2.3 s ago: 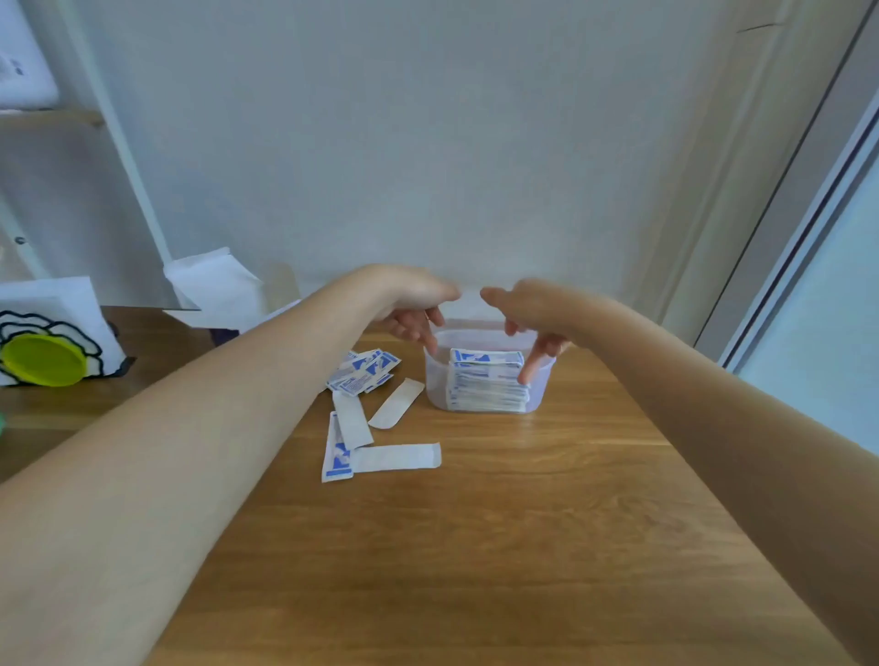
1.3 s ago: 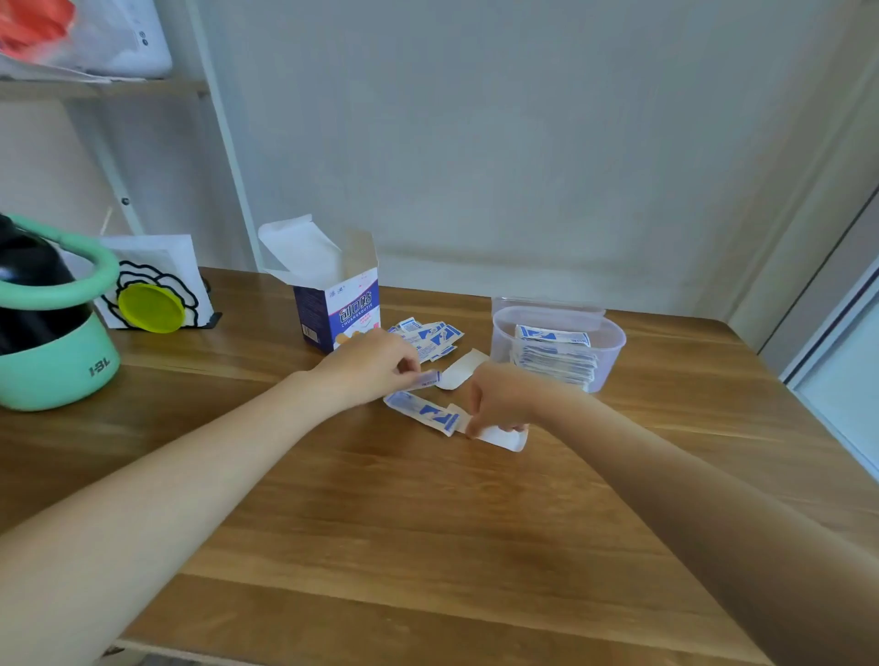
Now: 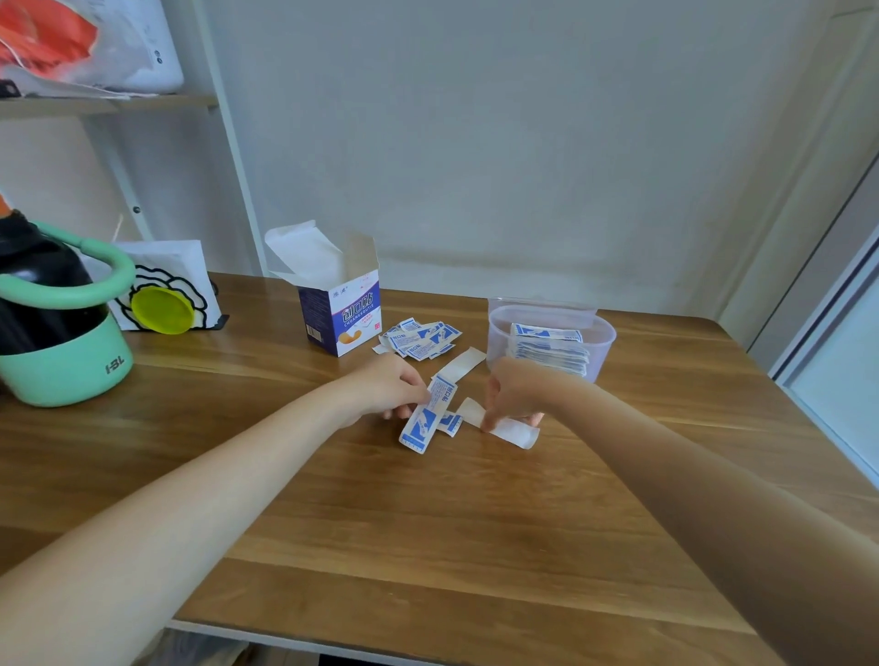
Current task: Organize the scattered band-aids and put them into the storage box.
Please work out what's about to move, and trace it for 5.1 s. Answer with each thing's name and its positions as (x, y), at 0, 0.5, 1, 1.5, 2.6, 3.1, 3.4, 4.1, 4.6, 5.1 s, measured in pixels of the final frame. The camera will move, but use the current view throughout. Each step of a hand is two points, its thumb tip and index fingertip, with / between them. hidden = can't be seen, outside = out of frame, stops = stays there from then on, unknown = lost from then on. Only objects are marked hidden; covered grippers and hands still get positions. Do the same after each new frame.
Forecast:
blue and white wrapped band-aid: (427, 415) (428, 412) (416, 369) (426, 345) (482, 410) (476, 373) (483, 384) (492, 385) (482, 387) (467, 363)
blue and white wrapped band-aid: (500, 426) (501, 425) (434, 330) (460, 339) (486, 410) (481, 371) (485, 384) (493, 385) (483, 387) (468, 363)
blue and white wrapped band-aid: (444, 422) (444, 422) (444, 422) (444, 422) (436, 418) (427, 381) (480, 380) (491, 383) (481, 386) (466, 361)
blue and white wrapped band-aid: (460, 365) (460, 365) (460, 365) (460, 365) (460, 365) (460, 365) (460, 365) (454, 399) (442, 410) (431, 370)
left hand: (433, 392)/(432, 396) (430, 389)/(430, 392) (412, 356)/(412, 354) (416, 335)/(420, 336) (440, 425)/(436, 404) (437, 389)/(433, 381) (462, 382)/(460, 363) (437, 393)/(434, 394) (449, 404)/(437, 393) (441, 357)/(440, 362)
right hand: (479, 429)/(490, 412) (479, 429)/(482, 409) (438, 332)/(433, 340) (459, 344)/(445, 352) (508, 407)/(489, 397) (473, 366)/(468, 367) (500, 380)/(491, 377) (504, 382)/(495, 379) (474, 388)/(468, 377) (460, 368)/(449, 363)

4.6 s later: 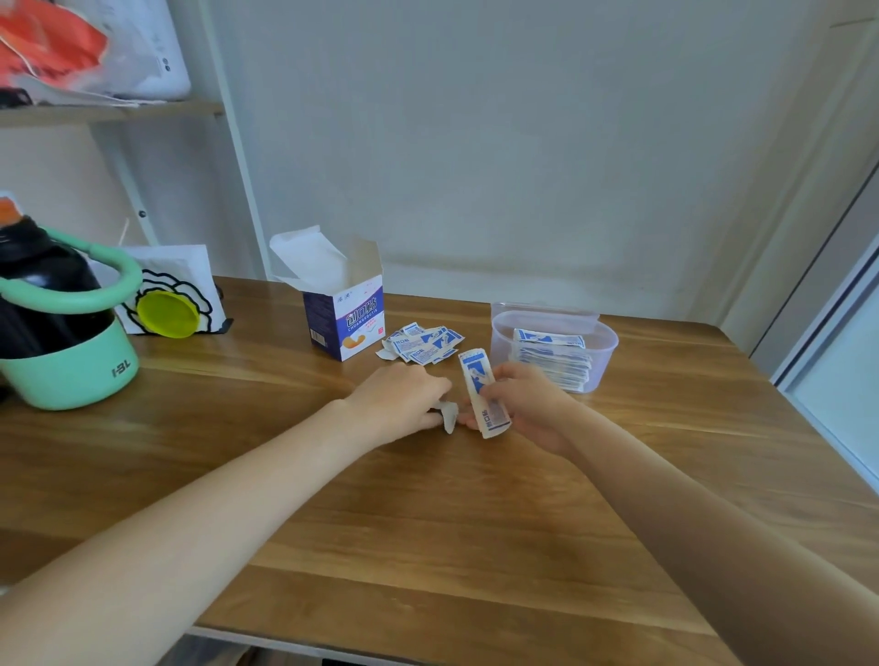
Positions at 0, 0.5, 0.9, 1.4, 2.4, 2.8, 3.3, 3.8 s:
blue and white wrapped band-aid: (485, 393) (470, 369) (476, 391) (487, 403) (553, 339) hidden hidden hidden
blue and white wrapped band-aid: (486, 393) (471, 369) (476, 391) (487, 403) (553, 339) hidden hidden hidden
blue and white wrapped band-aid: (485, 393) (470, 369) (476, 391) (488, 402) (555, 338) hidden hidden hidden
blue and white wrapped band-aid: (445, 415) (435, 373) (476, 386) (495, 400) (573, 323) hidden hidden hidden
left hand: (452, 409)/(440, 399) (445, 363)/(444, 367) (470, 400)/(468, 381) (460, 393)/(468, 388) (519, 305)/(517, 320) (575, 308)/(523, 339) (568, 319)/(525, 332) (415, 321)/(426, 334)
right hand: (477, 393)/(471, 382) (463, 373)/(452, 368) (495, 389)/(477, 375) (510, 396)/(495, 387) (601, 326)/(596, 328) (558, 317)/(577, 320) (553, 317)/(574, 321) (455, 331)/(449, 347)

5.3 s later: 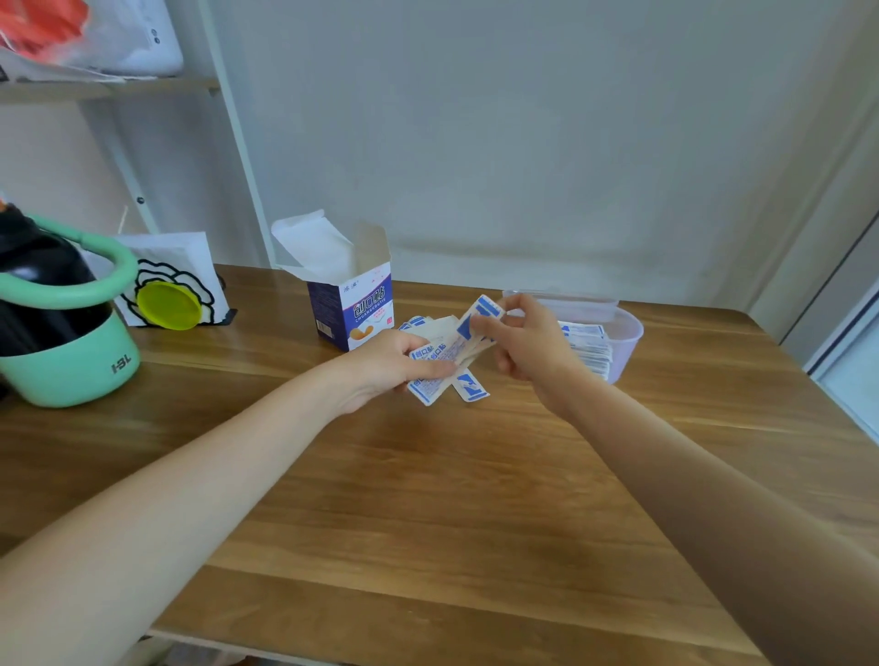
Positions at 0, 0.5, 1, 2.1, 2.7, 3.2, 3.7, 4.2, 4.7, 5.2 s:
bunch of wrapped band-aids: (450, 352) (469, 342) (481, 343) (506, 403) (478, 375) (498, 401) (500, 400) (573, 300) (570, 327) (567, 325)
left hand: (460, 366)/(457, 359) (458, 349)/(440, 340) (486, 346)/(490, 333) (453, 401)/(454, 381) (474, 397)/(476, 379) (478, 403)/(477, 396) (473, 392)/(478, 387) (553, 280)/(546, 283) (553, 325)/(530, 312) (556, 318)/(528, 316)
right hand: (474, 317)/(491, 318) (498, 323)/(503, 315) (483, 325)/(473, 313) (490, 390)/(484, 392) (496, 369)/(472, 348) (531, 403)/(516, 390) (529, 396)/(510, 392) (611, 297)/(606, 294) (611, 313)/(604, 311) (585, 308)/(602, 306)

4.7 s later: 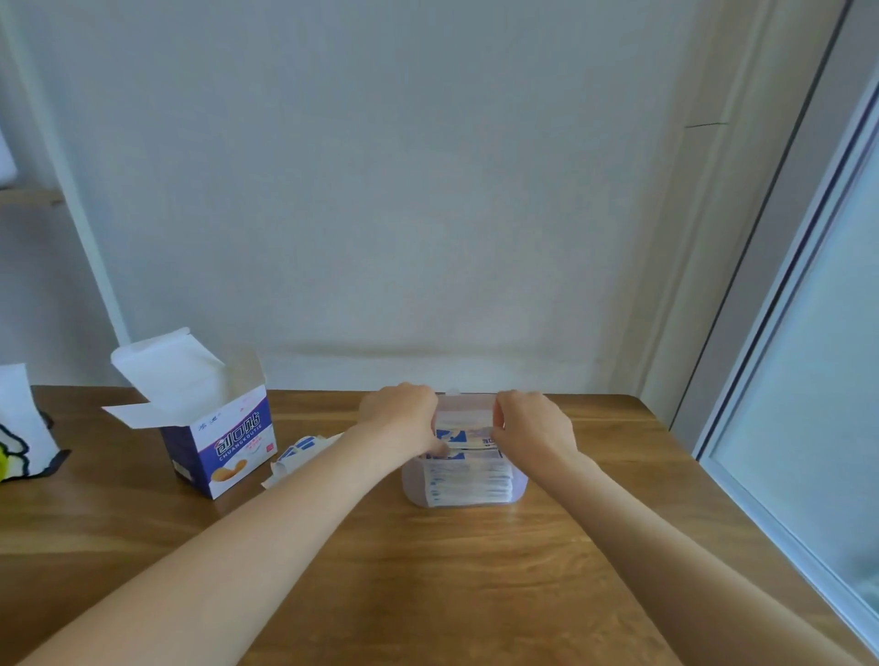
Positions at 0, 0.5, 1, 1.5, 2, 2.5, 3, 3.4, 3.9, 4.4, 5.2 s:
bunch of wrapped band-aids: (301, 456) (301, 456) (307, 475) (334, 533) (361, 537) (357, 507) (378, 547) (364, 528) (365, 533) (398, 535) (372, 549)
left hand: (448, 443)/(425, 430) (449, 437)/(422, 435) (295, 493)/(321, 480) (332, 549)/(341, 529) (347, 516)/(344, 521) (371, 503)/(372, 487) (357, 554)/(370, 524) (358, 544)/(355, 522) (355, 539)/(358, 529) (370, 515)/(381, 483) (349, 545)/(339, 542)
right hand: (507, 423)/(502, 419) (480, 421)/(497, 417) (324, 498)/(316, 455) (350, 531)/(366, 523) (391, 503)/(395, 510) (371, 473)/(371, 476) (426, 503)/(412, 489) (386, 501)/(381, 501) (374, 512)/(369, 515) (422, 538)/(415, 532) (405, 539)/(384, 516)

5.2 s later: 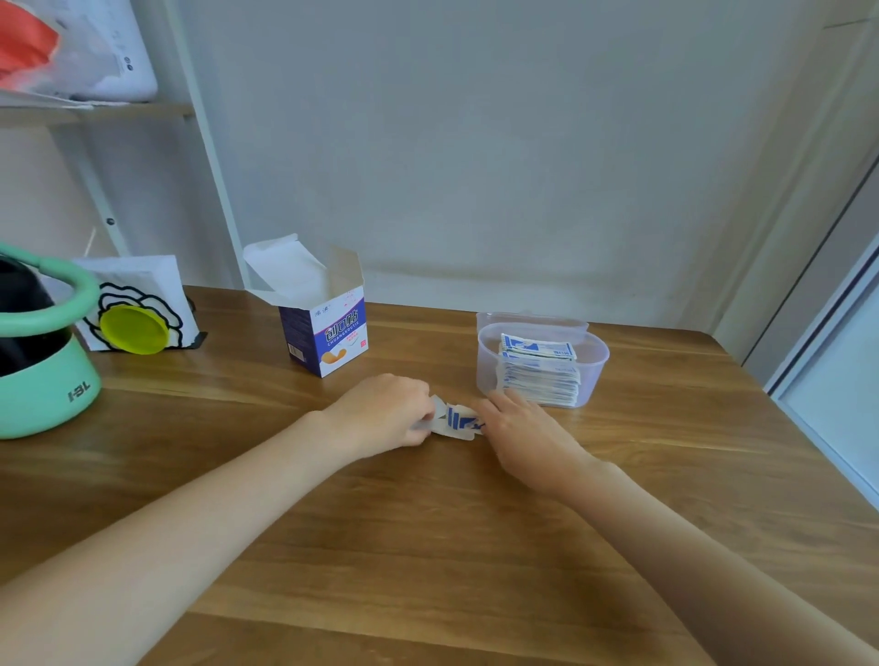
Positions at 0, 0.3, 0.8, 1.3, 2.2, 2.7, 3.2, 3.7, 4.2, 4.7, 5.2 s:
bunch of wrapped band-aids: (457, 420) (503, 367) (449, 387) (462, 397) (459, 415) (470, 426) (486, 427) (493, 413) (544, 349) (536, 351) (543, 333)
left hand: (437, 417)/(426, 417) (417, 375)/(424, 391) (439, 388)/(443, 387) (406, 405)/(401, 406) (442, 421)/(453, 394) (450, 424)/(456, 420) (459, 427)/(465, 410) (460, 400)/(488, 384) (507, 329)/(514, 330) (503, 339)/(504, 340) (497, 323)/(498, 335)
right hand: (483, 419)/(464, 402) (505, 364)/(497, 370) (457, 378)/(457, 382) (476, 390)/(462, 389) (488, 407)/(459, 378) (501, 421)/(484, 404) (511, 421)/(508, 416) (528, 403)/(504, 389) (596, 341)/(582, 344) (573, 342)/(564, 333) (586, 321)/(578, 312)

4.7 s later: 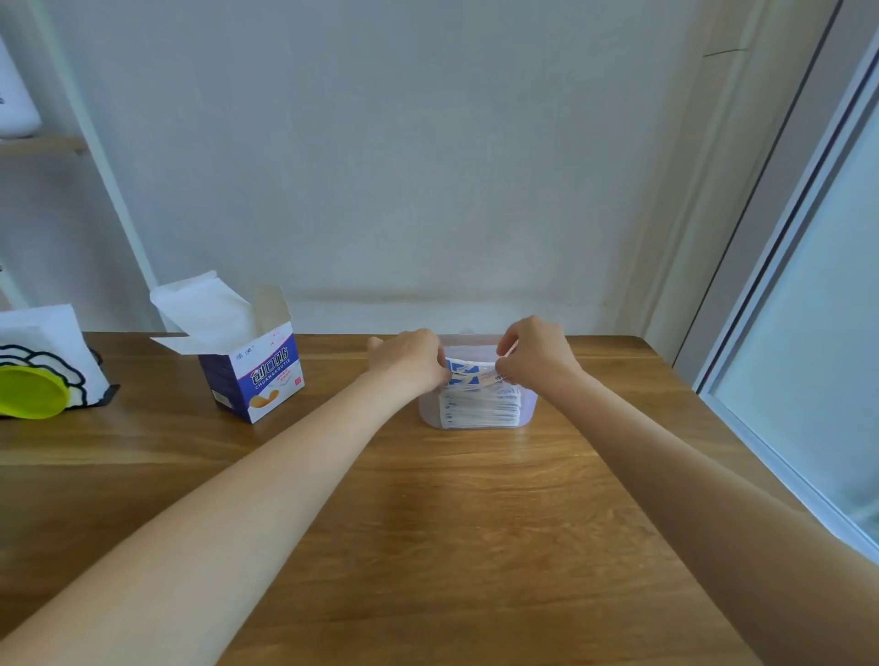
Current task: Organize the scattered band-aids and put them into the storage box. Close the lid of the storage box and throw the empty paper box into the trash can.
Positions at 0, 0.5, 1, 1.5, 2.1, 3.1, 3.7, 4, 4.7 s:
bunch of wrapped band-aids: (475, 373) (480, 355) (477, 364) (478, 371) (479, 373) (476, 370) (476, 370) (476, 370) hidden
translucent plastic storage box lid: (472, 341) (472, 341) (472, 341) (472, 341) (472, 341) (472, 341) (479, 324) (473, 350) (430, 330)
left hand: (441, 364)/(442, 365) (433, 350)/(436, 361) (430, 338)/(430, 347) (439, 344)/(440, 345) (455, 314)/(429, 357) (398, 313)/(388, 327) (399, 265)/(444, 305) (447, 319)/(456, 356) (412, 330)/(419, 321)
right hand: (509, 362)/(500, 353) (520, 340)/(512, 332) (520, 343)/(516, 334) (525, 361)/(520, 361) (540, 350)/(534, 355) (548, 328)/(544, 345) (508, 271)/(498, 305) (482, 383)/(476, 344) (449, 398)/(451, 353)

